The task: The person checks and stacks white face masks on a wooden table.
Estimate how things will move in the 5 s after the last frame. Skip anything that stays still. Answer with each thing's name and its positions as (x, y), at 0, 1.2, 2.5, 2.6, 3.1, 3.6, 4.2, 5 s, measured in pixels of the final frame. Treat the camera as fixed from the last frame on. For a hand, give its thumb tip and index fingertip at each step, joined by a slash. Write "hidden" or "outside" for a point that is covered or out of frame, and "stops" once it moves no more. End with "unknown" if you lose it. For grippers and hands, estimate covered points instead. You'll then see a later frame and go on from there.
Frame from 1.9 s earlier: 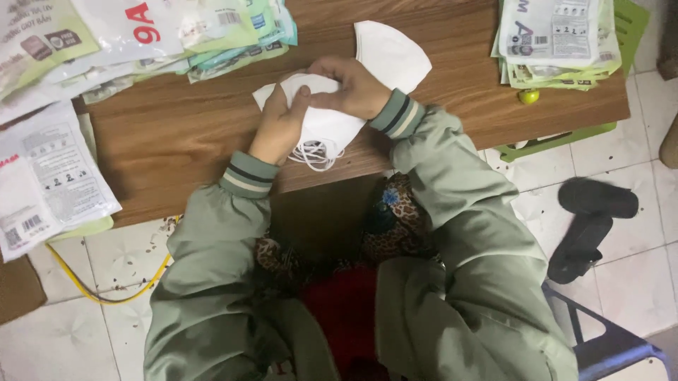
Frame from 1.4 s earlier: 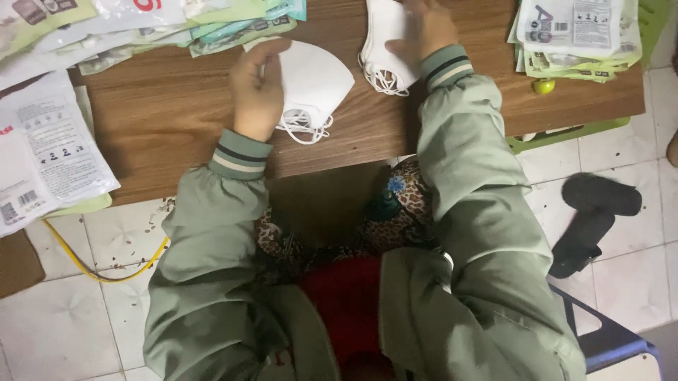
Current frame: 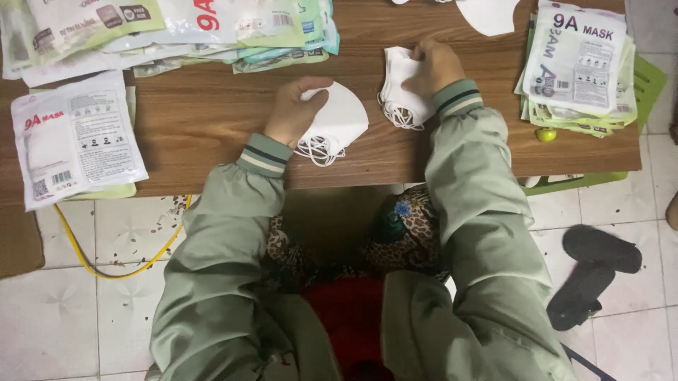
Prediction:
stack of white face masks: (332, 120) (334, 121) (341, 142) stops
white face mask: hidden hidden hidden hidden (399, 91) (399, 91) (401, 76) (361, 107)
left hand: (323, 98)/(330, 84) (324, 96)/(332, 87) (327, 99)/(320, 104) (323, 95)/(319, 91) (319, 89)/(322, 91) (320, 88)/(321, 95) (321, 86)/(324, 88) (327, 86)/(333, 85)
right hand: (412, 86)/(417, 63) (406, 89)/(417, 59) (386, 65)/(384, 66) (409, 65)/(410, 61) (410, 86)/(417, 61) (416, 74)/(415, 68) (418, 49)/(422, 46) (361, 75)/(364, 73)

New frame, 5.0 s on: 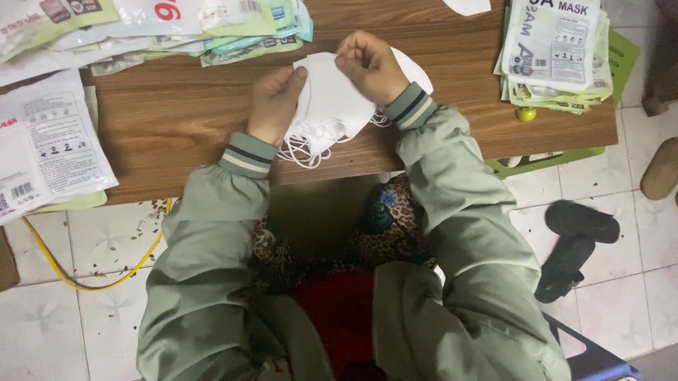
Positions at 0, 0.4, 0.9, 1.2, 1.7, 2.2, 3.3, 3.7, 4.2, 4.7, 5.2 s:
bunch of white face masks: (321, 91) (323, 99) (315, 81) (314, 82) (316, 86) (307, 87) (321, 96) (325, 91) stops
white face mask: (415, 74) (415, 74) (415, 74) (415, 74) (378, 63) (349, 79) (332, 100) hidden hidden hidden hidden
left hand: (301, 74)/(308, 73) (305, 77)/(312, 82) (283, 62)/(292, 55) (285, 65)/(293, 60) (289, 69)/(298, 66) (293, 71)/(299, 68) stops
right hand: (337, 61)/(339, 58) (328, 70)/(330, 67) (383, 71)/(389, 41) (384, 76)/(389, 45) (394, 45)/(397, 38) (356, 53)/(356, 49) (332, 71)/(336, 70) (381, 78)/(387, 46) (379, 79)/(388, 52) (380, 81)/(389, 51) (383, 79)/(385, 62)

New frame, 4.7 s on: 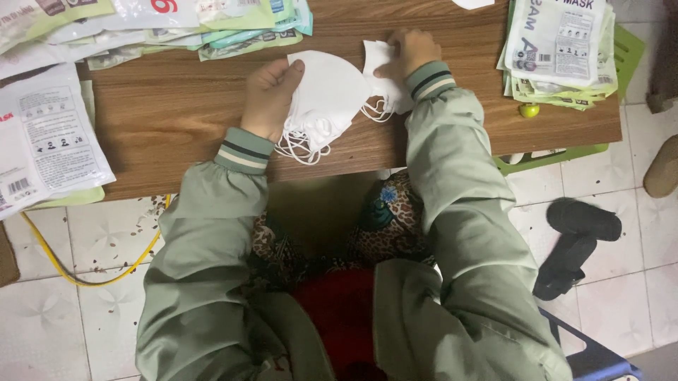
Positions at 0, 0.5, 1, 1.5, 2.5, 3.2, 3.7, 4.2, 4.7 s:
bunch of white face masks: (325, 87) (327, 87) (327, 87) (325, 86) (310, 87) (326, 95) (330, 90) (325, 74) (328, 85)
white face mask: (382, 74) (384, 76) (385, 74) (385, 69) (346, 95) (337, 100) hidden hidden hidden
left hand: (298, 67)/(305, 64) (298, 67)/(304, 65) (300, 67)/(305, 64) (297, 66)/(304, 64) (296, 68)/(301, 64) (307, 75)/(310, 68) (311, 86)/(312, 50) (295, 70)/(300, 54) (303, 76)/(307, 63)
right hand: (382, 76)/(392, 45) (385, 73)/(387, 56) (396, 72)/(396, 45) (398, 48)/(399, 40) (346, 68)/(347, 61) (331, 70)/(338, 65) (336, 85)/(340, 72) (394, 71)/(400, 37) (394, 69)/(399, 38)

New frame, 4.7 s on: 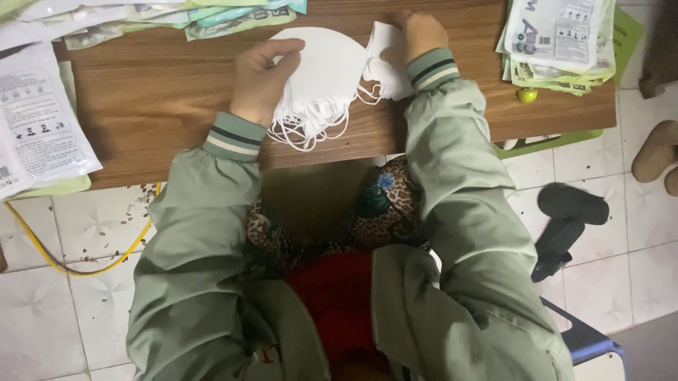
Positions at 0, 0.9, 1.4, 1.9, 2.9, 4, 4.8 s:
bunch of white face masks: (322, 69) (315, 66) (325, 82) (325, 86) (309, 79) (320, 70) (314, 68)
white face mask: (388, 59) (317, 91) hidden hidden hidden hidden hidden
white face mask: hidden (395, 55) (395, 55) (385, 60) (332, 78) hidden hidden
white face mask: hidden hidden hidden hidden (401, 29) (401, 29) (389, 54)
left hand: (296, 59)/(300, 45) (306, 58)/(309, 51) (303, 60)/(303, 55) (305, 66)/(307, 62) (302, 59)/(306, 50) (293, 50)/(292, 38) (285, 47)/(288, 37)
right hand: (391, 54)/(396, 21) (335, 58)/(335, 51) (389, 39)/(400, 20) (399, 55)/(399, 19) (341, 53)/(346, 48) (352, 37)/(354, 29) (403, 44)/(406, 38)

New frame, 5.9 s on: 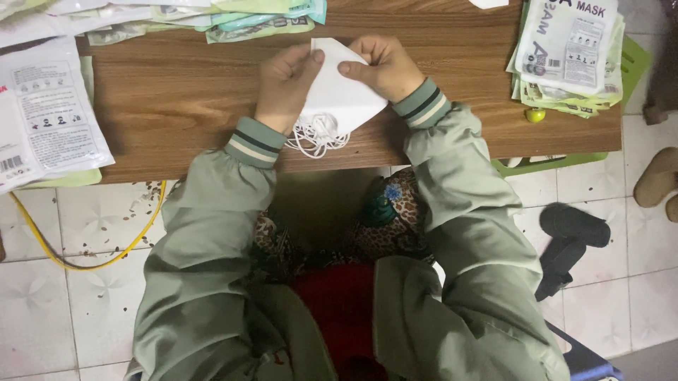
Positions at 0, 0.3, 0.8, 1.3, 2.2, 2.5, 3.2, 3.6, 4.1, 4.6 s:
stack of white face masks: (320, 132) (320, 132) (340, 93) (411, 62) (414, 56) stops
bunch of white face masks: (328, 85) (313, 55) (283, 35) (297, 43) (311, 56) (311, 56) (314, 58) (313, 63) (316, 79) (333, 90)
white face mask: hidden hidden hidden hidden hidden hidden (415, 52) (411, 55) (343, 84) (341, 91)
left hand: (319, 59)/(321, 49) (288, 37)/(285, 28) (233, 14)/outside (255, 22)/(253, 10) (276, 35)/(277, 22) (276, 35)/(278, 24) (280, 36)/(281, 26) (287, 42)/(286, 32) (311, 55)/(313, 44) (317, 60)/(320, 47)
right hand: (343, 68)/(348, 65) (350, 42)/(349, 35) (304, 137)/(307, 123) (401, 49)/(402, 47) (421, 61)/(427, 18) (421, 61)/(426, 26) (426, 54)/(431, 15) (413, 30)/(423, 26) (347, 59)/(351, 55) (339, 63)/(341, 58)

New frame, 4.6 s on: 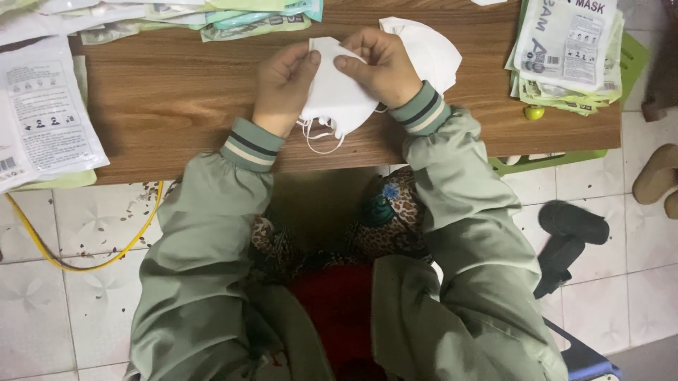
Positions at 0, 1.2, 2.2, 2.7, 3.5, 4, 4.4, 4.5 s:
bunch of white face masks: (333, 90) (333, 84) (331, 86) (330, 85) (320, 69) (336, 93) stops
white face mask: hidden (408, 69) (407, 68) (405, 69) (349, 103) (340, 98) hidden hidden
left hand: (317, 59)/(320, 47) (311, 66)/(320, 52) (314, 67)/(322, 55) (313, 66)/(321, 55) (329, 75)/(326, 60) (320, 68)/(323, 60) stops
right hand: (339, 63)/(341, 57) (406, 64)/(430, 10) (406, 63)/(432, 29) (410, 63)/(423, 36) (342, 86)/(344, 79) (355, 59)/(359, 54) (406, 66)/(433, 21) (405, 64)/(430, 28)

